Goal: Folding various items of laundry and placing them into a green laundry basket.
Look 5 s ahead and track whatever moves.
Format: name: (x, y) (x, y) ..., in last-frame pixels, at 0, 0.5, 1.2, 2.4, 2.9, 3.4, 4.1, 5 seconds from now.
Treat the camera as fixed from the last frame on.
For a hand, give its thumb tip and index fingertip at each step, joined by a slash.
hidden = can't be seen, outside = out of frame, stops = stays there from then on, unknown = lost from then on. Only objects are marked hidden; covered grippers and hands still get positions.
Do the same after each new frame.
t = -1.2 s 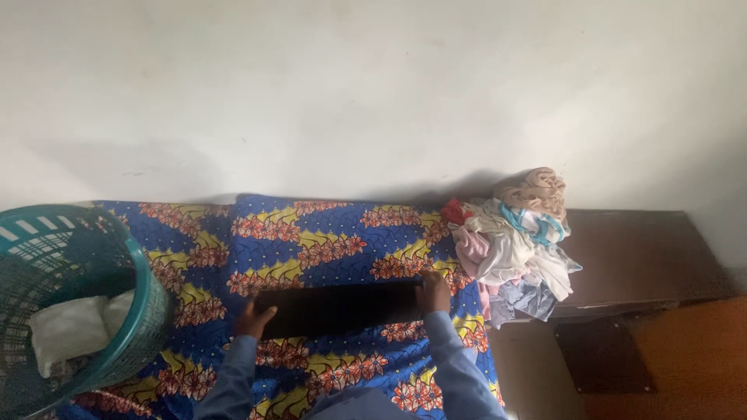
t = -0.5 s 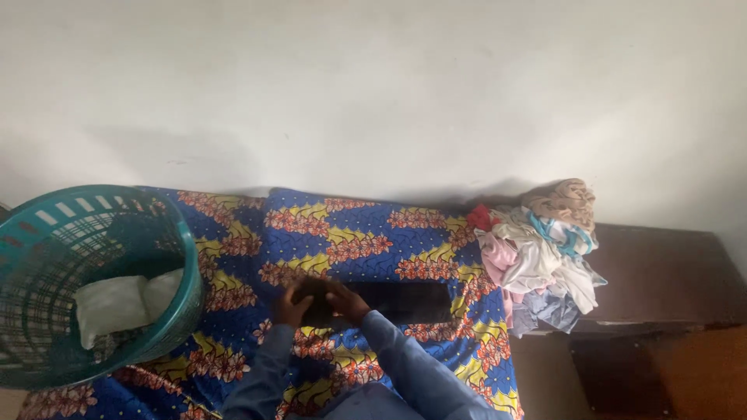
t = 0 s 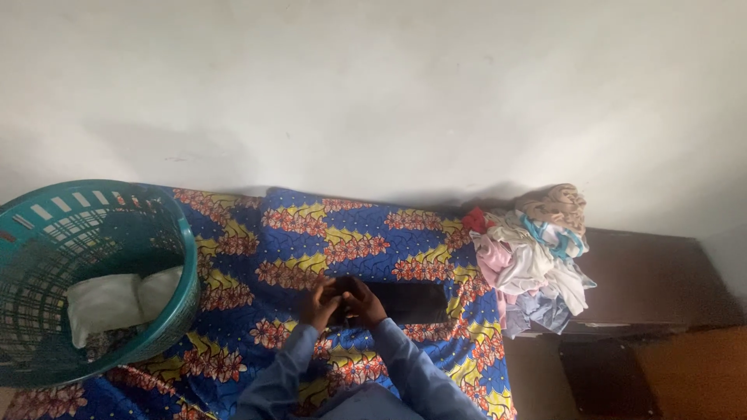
left hand: (341, 296)/(335, 279) (351, 302)/(353, 283) (371, 328)/(368, 292) (363, 304)/(366, 288) (382, 326)/(384, 291) (385, 350)/(391, 304) (371, 348)/(390, 313) (364, 307)/(353, 285)
right hand: (345, 292)/(345, 279) (369, 299)/(378, 274) (384, 297)/(384, 277) (368, 291)/(384, 271) (387, 296)/(387, 277) (408, 306)/(420, 286) (391, 292)/(400, 275) (401, 285)/(394, 280)

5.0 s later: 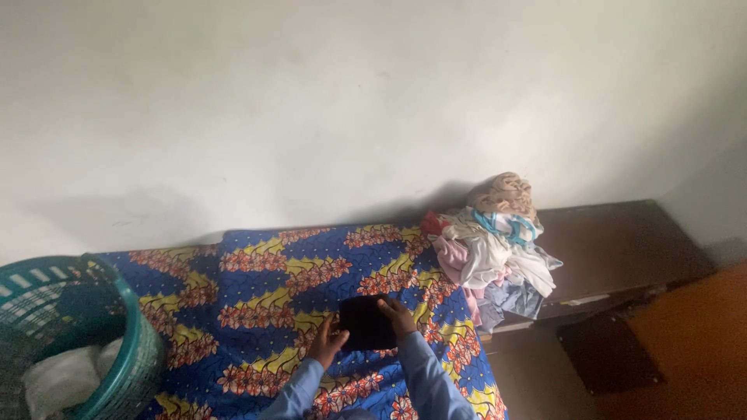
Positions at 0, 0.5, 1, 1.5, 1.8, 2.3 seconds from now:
black garment: (368, 323) (341, 327) (312, 325) (213, 320) (125, 325) (117, 334)
left hand: (348, 332)/(335, 312) (332, 336)/(324, 315) (300, 336)/(289, 310) (197, 341)/(182, 314) (111, 339)/(90, 321) (109, 337)/(94, 330)
right hand: (379, 301)/(373, 299) (365, 292)/(354, 301) (348, 294)/(328, 300) (338, 306)/(326, 313) stops

